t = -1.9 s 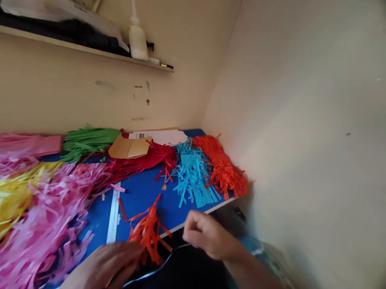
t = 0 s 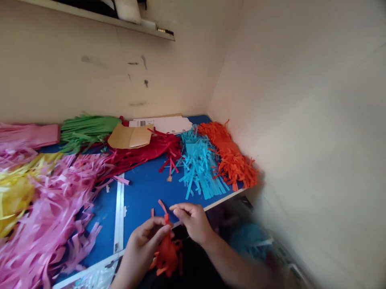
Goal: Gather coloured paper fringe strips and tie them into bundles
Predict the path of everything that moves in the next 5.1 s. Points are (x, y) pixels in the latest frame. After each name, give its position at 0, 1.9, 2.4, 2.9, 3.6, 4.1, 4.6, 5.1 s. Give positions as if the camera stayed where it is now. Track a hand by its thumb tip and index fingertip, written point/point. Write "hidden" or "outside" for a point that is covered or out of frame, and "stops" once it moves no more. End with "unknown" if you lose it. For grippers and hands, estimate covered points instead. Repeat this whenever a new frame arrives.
orange paper fringe tassel: (167, 253) hidden hidden hidden (157, 253) stops
light blue paper fringe sheet: hidden (198, 148) (197, 136) (175, 96) (145, 203) (113, 192) (118, 202) (145, 193)
right hand: (175, 211)/(169, 211) (190, 151)/(191, 147) (205, 122)/(202, 123) (173, 99)/(170, 102) (136, 190)/(132, 193) (101, 269)/(92, 228) (101, 190)/(104, 191) (160, 211)/(150, 198)

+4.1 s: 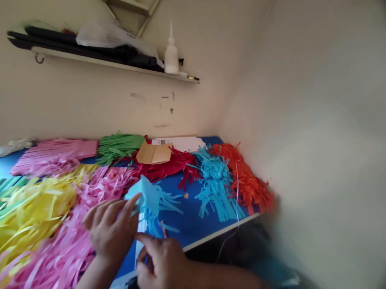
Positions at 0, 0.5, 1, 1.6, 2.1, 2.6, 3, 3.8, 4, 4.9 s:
light blue paper fringe sheet: (148, 201) (149, 212) (167, 207) (165, 212) (175, 215) (174, 218) (174, 217) (175, 207) (175, 212) (173, 212)
left hand: (133, 207)/(135, 199) (133, 239)/(143, 216) (167, 221)/(178, 212) (175, 248)/(177, 220) (168, 214)/(163, 220) (165, 214)/(160, 222) (166, 212)/(158, 223) (167, 215)/(171, 218) (169, 225)/(171, 218) (166, 208)/(159, 219)
right hand: (136, 274)/(131, 232) (138, 199)/(138, 200) (180, 226)/(172, 212) (179, 225)/(173, 220) (182, 211)/(185, 211) (183, 212)/(187, 213) (184, 210)/(187, 213) (187, 215)/(181, 208) (193, 218)/(183, 212) (181, 205)/(186, 206)

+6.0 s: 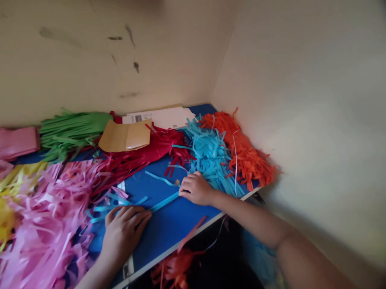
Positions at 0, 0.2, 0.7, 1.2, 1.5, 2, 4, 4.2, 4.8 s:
light blue paper fringe sheet: (165, 202) (165, 202) (165, 202) (165, 200) (166, 202) (168, 205) hidden hidden outside
thin light blue paper strip: (159, 177) (159, 177) (159, 177) (159, 177) (159, 177) (159, 177) (168, 165) (167, 178) (159, 261)
left hand: (148, 216)/(150, 215) (151, 209)/(149, 212) (150, 210)/(161, 205) (155, 204)/(160, 205) (144, 218)/(155, 210) (153, 214)/(152, 215) unknown
right hand: (179, 194)/(182, 193) (178, 193)/(181, 193) (173, 199)/(176, 200) (167, 198)/(169, 196) (177, 196)/(177, 198) (180, 197)/(184, 196) (166, 166)/(165, 166) unknown

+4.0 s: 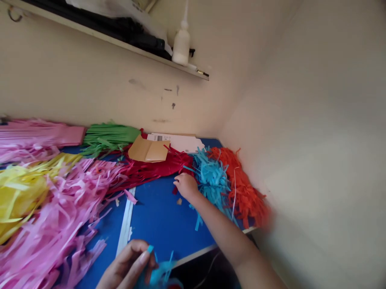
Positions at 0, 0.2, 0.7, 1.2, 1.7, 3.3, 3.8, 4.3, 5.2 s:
white string: (233, 210) (233, 210) (233, 210) (233, 210) (233, 210) (229, 217) (184, 214) (191, 251) (167, 256)
thin light blue paper strip: (177, 181) (175, 193) (166, 256) (167, 269) (171, 256) hidden hidden hidden hidden

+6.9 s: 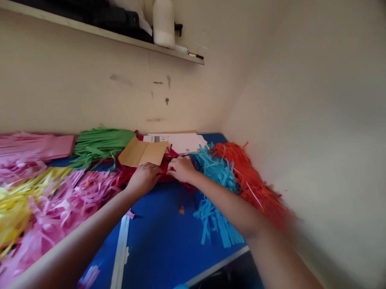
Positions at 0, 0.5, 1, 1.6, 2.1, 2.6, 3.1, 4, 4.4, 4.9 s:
red paper fringe sheet: (164, 171) (158, 167) (160, 168) (142, 150) (159, 193) (176, 237) (159, 245) (170, 241) (170, 241) (169, 237)
left hand: (160, 174)/(161, 176) (154, 160)/(151, 163) (161, 163)/(153, 170) (129, 145)/(131, 143) unknown
right hand: (166, 173)/(168, 173) (148, 188)/(158, 179) (159, 183)/(164, 177) (145, 184)/(154, 171) (151, 196)/(139, 214) unknown

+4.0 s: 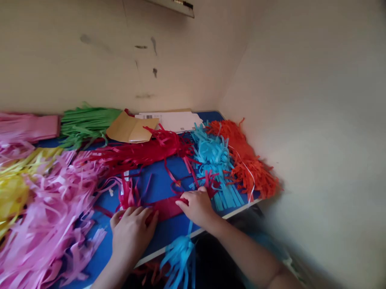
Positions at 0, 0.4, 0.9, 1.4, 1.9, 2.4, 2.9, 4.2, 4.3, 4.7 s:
red paper fringe sheet: (167, 208) (167, 208) (166, 205) (167, 204) (167, 201) (168, 200) (165, 202) (171, 199) (166, 199) (168, 204)
left hand: (156, 209)/(152, 215) (156, 208)/(152, 215) (158, 214)/(161, 218) (152, 212)/(157, 210) (158, 204)/(153, 210) (154, 202)/(160, 201) (160, 204)/(163, 204) (163, 201)/(165, 202) (159, 203)/(164, 204) (154, 211)/(153, 211)
right hand: (176, 202)/(182, 203) (177, 200)/(182, 203) (180, 206)/(176, 200) (184, 210)/(180, 201) (177, 194)/(183, 197) (181, 195)/(181, 193) (169, 202)/(172, 198) (173, 196)/(175, 196) (172, 197)/(173, 197) (183, 198)/(186, 197)

